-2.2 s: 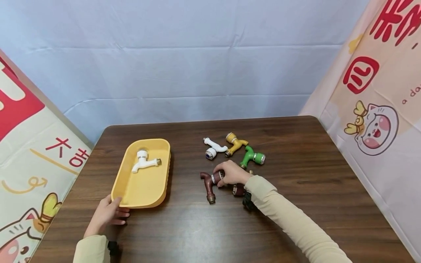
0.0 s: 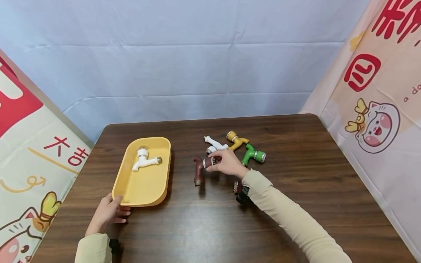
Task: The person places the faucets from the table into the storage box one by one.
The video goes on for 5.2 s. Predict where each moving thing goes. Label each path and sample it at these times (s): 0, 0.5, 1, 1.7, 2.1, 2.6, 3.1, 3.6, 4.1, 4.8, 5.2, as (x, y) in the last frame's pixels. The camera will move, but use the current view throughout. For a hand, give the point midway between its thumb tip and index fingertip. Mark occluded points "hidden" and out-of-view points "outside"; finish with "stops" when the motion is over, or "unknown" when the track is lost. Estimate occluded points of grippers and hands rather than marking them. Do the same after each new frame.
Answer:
brown faucet: (203, 167) (199, 164) (195, 164) (190, 161) (186, 160) (181, 161) (174, 158) (166, 158) (163, 157) (158, 160) (155, 161)
right hand: (212, 164) (209, 161) (206, 161) (200, 158) (196, 157) (191, 158) (184, 156) (177, 154) (174, 154) (169, 156) (165, 157)

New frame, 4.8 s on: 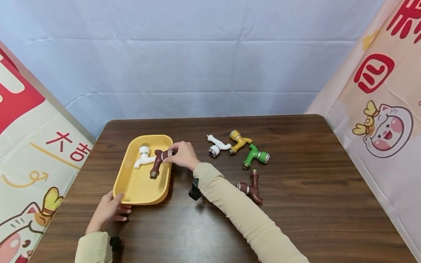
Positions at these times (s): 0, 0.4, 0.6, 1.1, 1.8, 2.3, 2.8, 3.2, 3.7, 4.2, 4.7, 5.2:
brown faucet: (160, 159) (157, 160) (155, 159) (151, 158) (142, 159) (137, 162) (139, 166) (139, 170) (138, 174) stops
right hand: (170, 155) (167, 156) (165, 155) (161, 153) (155, 157) (150, 160) (151, 164) (151, 167) (147, 169) (142, 164) (143, 158) (152, 153)

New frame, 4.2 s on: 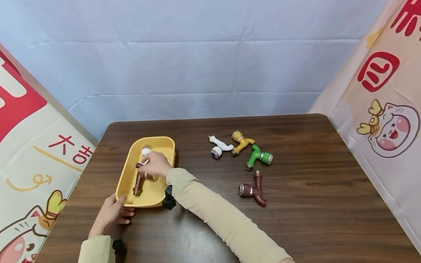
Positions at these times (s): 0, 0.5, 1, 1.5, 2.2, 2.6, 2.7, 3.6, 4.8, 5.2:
right hand: (144, 166) (145, 160) (155, 155) (167, 155) (194, 155) (209, 151) (213, 151) (232, 158) (250, 164) (254, 170)

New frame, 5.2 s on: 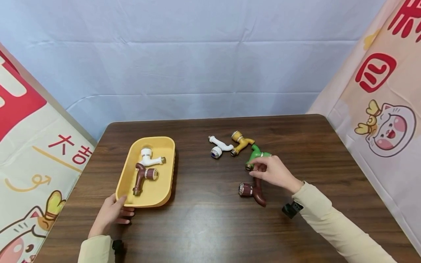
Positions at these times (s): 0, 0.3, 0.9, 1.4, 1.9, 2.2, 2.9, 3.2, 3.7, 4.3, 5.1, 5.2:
brown faucet: (254, 190) (254, 190) (254, 190) (254, 190) (252, 187) (252, 187) (251, 185) (252, 183) (248, 178) (242, 174) (235, 172) (233, 172)
right hand: (254, 170) (255, 174) (254, 181) (252, 187) (250, 190) (250, 191) (248, 185) (247, 182) (241, 175) (237, 170) (233, 166) (232, 165)

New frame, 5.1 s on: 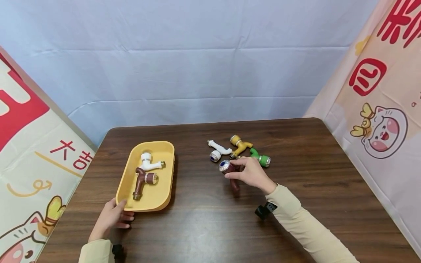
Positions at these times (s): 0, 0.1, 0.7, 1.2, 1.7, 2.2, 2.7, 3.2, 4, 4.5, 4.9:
brown faucet: (233, 172) (232, 172) (226, 169) (220, 164) (212, 161) (205, 159) (199, 157) (192, 155) (174, 159) (166, 161) (159, 164)
right hand: (232, 168) (231, 168) (226, 167) (218, 164) (211, 159) (204, 157) (198, 155) (191, 153) (173, 157) (164, 160) (158, 164)

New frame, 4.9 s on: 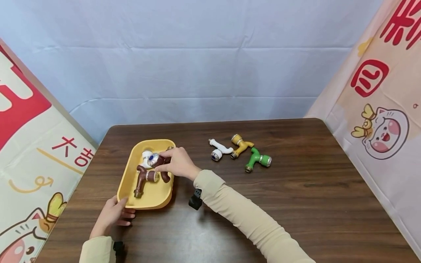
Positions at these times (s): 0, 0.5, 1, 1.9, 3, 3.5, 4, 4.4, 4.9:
brown faucet: (161, 162) (157, 168) (152, 172) (158, 183) (158, 188) stops
right hand: (160, 162) (157, 168) (154, 175) (161, 185) (160, 175) (162, 171) (167, 170) (173, 171) (182, 170)

